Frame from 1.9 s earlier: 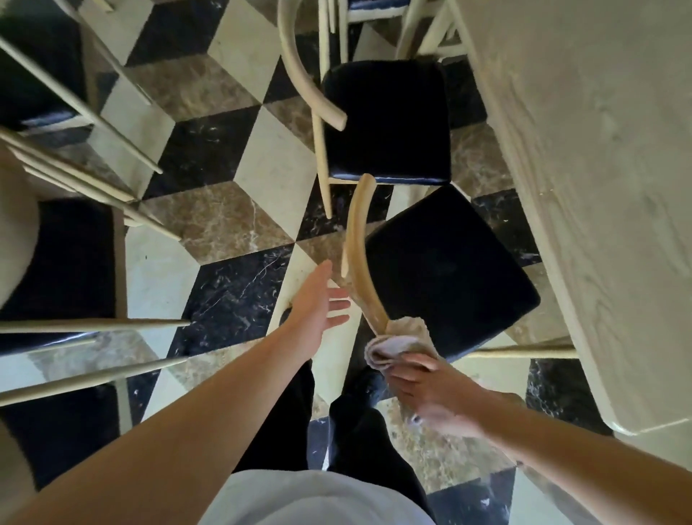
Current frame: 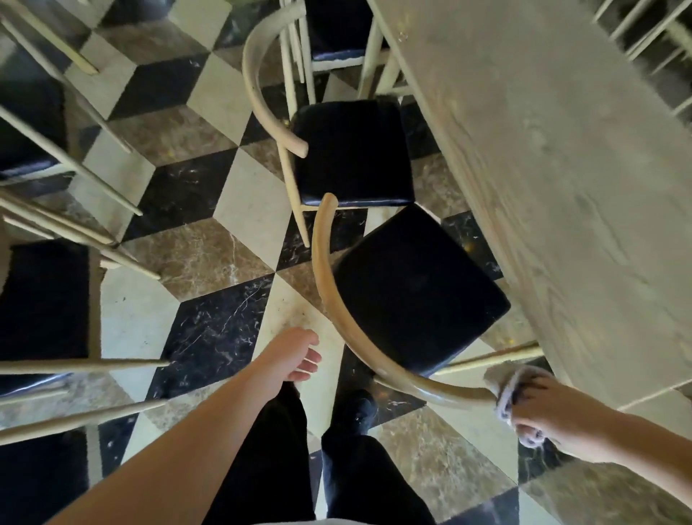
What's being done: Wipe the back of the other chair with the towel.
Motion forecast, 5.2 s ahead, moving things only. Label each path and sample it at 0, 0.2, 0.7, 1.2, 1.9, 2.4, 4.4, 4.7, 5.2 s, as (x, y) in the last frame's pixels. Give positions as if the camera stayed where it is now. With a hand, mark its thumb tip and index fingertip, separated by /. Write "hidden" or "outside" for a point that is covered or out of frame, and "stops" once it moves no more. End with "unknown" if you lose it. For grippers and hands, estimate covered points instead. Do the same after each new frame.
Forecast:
small white towel: (517, 392) (493, 350) (371, 254) (339, 239) (324, 257) (322, 247) (416, 388) (451, 355) (463, 294)
left hand: (315, 341)/(318, 346) (319, 300)/(322, 302) (326, 201)/(332, 193) (355, 192)/(355, 193) (359, 204)/(358, 201) (358, 201)/(354, 204) (388, 326)/(386, 313) (392, 323)/(393, 312) (394, 236)/(400, 235)
right hand: (506, 383)/(484, 365) (507, 354)/(488, 335) (382, 248)/(373, 248) (328, 255)/(325, 228) (326, 275)/(318, 251) (328, 253)/(319, 245) (409, 369)/(410, 378) (416, 340)/(425, 355) (468, 280)/(472, 280)

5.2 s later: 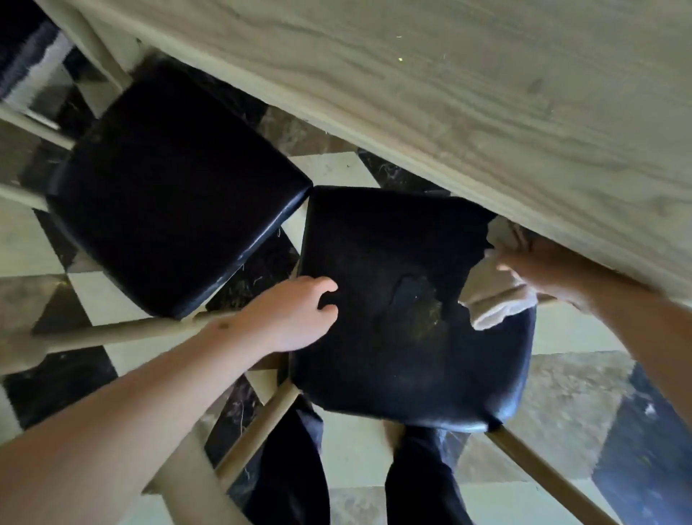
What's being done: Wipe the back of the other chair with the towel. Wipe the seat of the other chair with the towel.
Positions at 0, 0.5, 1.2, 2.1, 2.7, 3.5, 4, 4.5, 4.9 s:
small white towel: (495, 284) (368, 161) (332, 257) (403, 371) (512, 260) (310, 296) (446, 414) (519, 269) (462, 216)
left hand: (335, 301)/(339, 278) (306, 300)/(324, 285) (285, 247)/(296, 216) (309, 282)/(329, 265) (314, 275)/(333, 240) (291, 255)/(318, 222) (343, 251)/(360, 222) (345, 251)/(359, 224) (319, 259)/(330, 228)
right hand: (488, 261)/(489, 247) (374, 150)/(376, 149) (338, 326)/(313, 285) (475, 405)/(427, 381) (475, 303)/(496, 261) (326, 367)/(298, 325) (511, 426)/(484, 431) (554, 308)/(523, 277) (448, 244)/(449, 211)

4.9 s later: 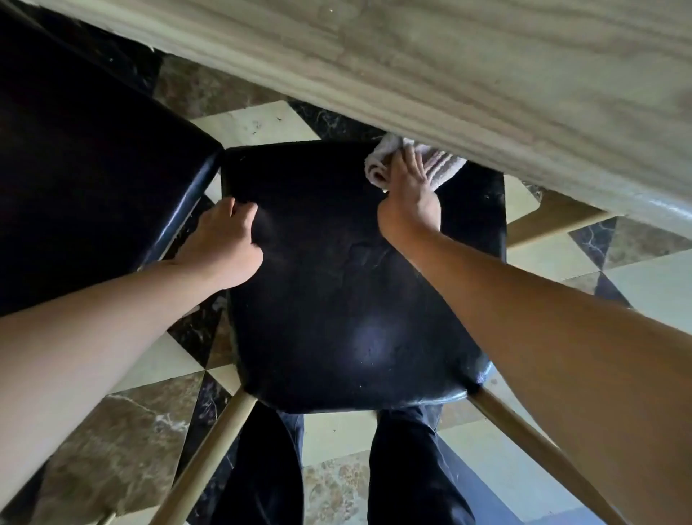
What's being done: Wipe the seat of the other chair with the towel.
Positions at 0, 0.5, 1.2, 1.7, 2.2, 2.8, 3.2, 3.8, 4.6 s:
small white towel: (411, 162) (298, 251) (473, 260) (284, 296) (294, 296) (269, 305) (375, 391) (445, 173) (443, 257)
left hand: (242, 246)/(251, 202) (219, 264)/(239, 215) (212, 266)/(237, 217) (226, 264)/(249, 222) (237, 259)/(254, 225) (226, 260)/(247, 230) (242, 254)/(255, 237) (225, 235)/(251, 217) (245, 265)/(274, 233)
right hand: (399, 200)/(394, 157) (356, 303)/(308, 281) (421, 295)/(448, 248) (310, 365)/(275, 336) (318, 265)/(290, 235) (265, 345)/(247, 301) (417, 399)/(375, 406) (417, 198)/(442, 157) (467, 301)/(434, 261)

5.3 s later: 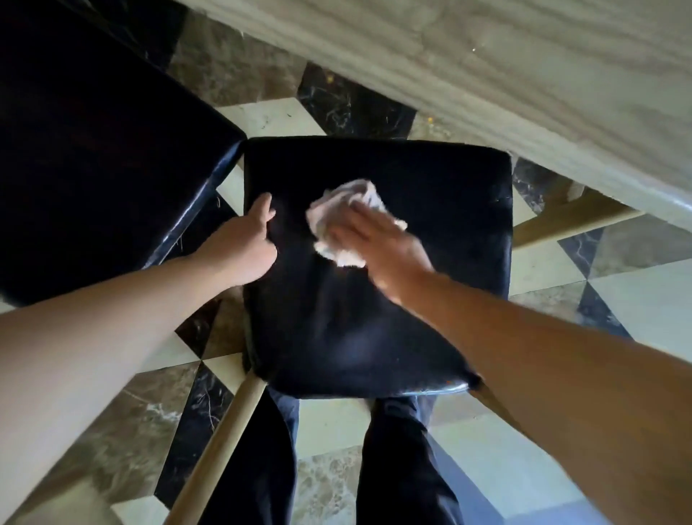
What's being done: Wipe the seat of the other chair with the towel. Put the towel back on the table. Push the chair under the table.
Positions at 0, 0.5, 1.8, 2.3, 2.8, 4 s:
small white towel: (348, 220) (382, 345) (272, 336) (26, 160) outside outside
left hand: (254, 245)/(267, 190) (262, 257)/(283, 214) (245, 356)/(226, 337) unknown
right hand: (375, 252)/(338, 227) (394, 387)/(366, 347) (256, 373)/(272, 335) unknown

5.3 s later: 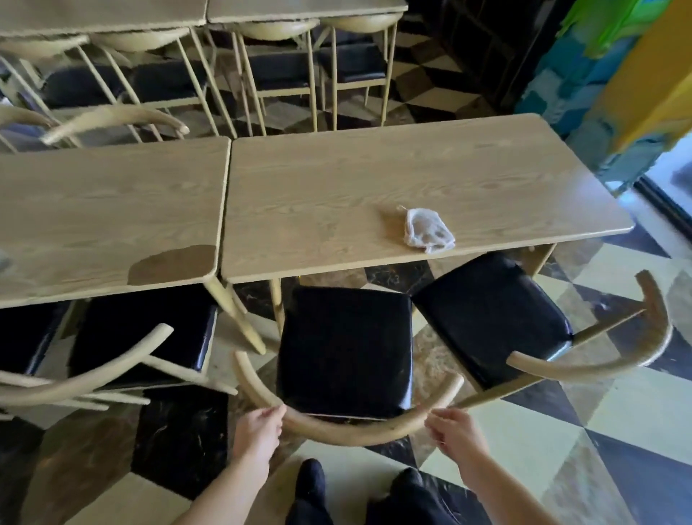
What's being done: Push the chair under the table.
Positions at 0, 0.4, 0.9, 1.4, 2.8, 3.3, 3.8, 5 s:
wooden chair with black seat: (495, 319) (495, 319) (495, 319) (495, 319) (495, 319) (495, 319) (495, 319) (516, 310)
wooden chair with black seat: (346, 352) (348, 348) (346, 350) (347, 339) (342, 321) (350, 308) (368, 307) (368, 307)
left hand: (284, 408)/(285, 418) (251, 372)/(255, 389) (274, 366)/(247, 394) (275, 360)/(266, 373) (276, 310)/(268, 324) (328, 323)/(316, 338) (505, 361)/(505, 365) (545, 366)/(533, 379)
right hand: (428, 425)/(429, 426) (434, 396)/(438, 403) (417, 398)/(432, 411) (428, 362)/(438, 360) (414, 308)/(422, 316) (466, 316)/(467, 323) (615, 327)/(609, 331) (637, 307)/(637, 305)

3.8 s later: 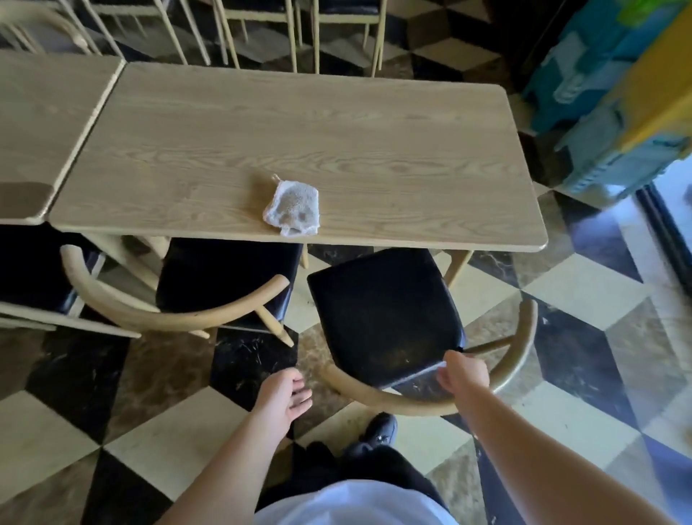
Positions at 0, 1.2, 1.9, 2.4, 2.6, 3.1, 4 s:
wooden chair with black seat: (389, 316) (399, 315) (404, 292) (405, 287) (406, 286) (400, 280) (361, 275)
left hand: (301, 379)/(305, 382) (368, 388)/(356, 397) (343, 306)/(327, 310) (343, 287)/(325, 290) (345, 283)/(327, 291) (351, 297)/(312, 300) (141, 295)/(140, 310)
right hand: (450, 362)/(443, 364) (510, 339)/(514, 337) (494, 316)/(500, 318) (488, 299)/(494, 304) (488, 299)/(496, 302) (464, 296)/(469, 313) (229, 295)/(243, 311)

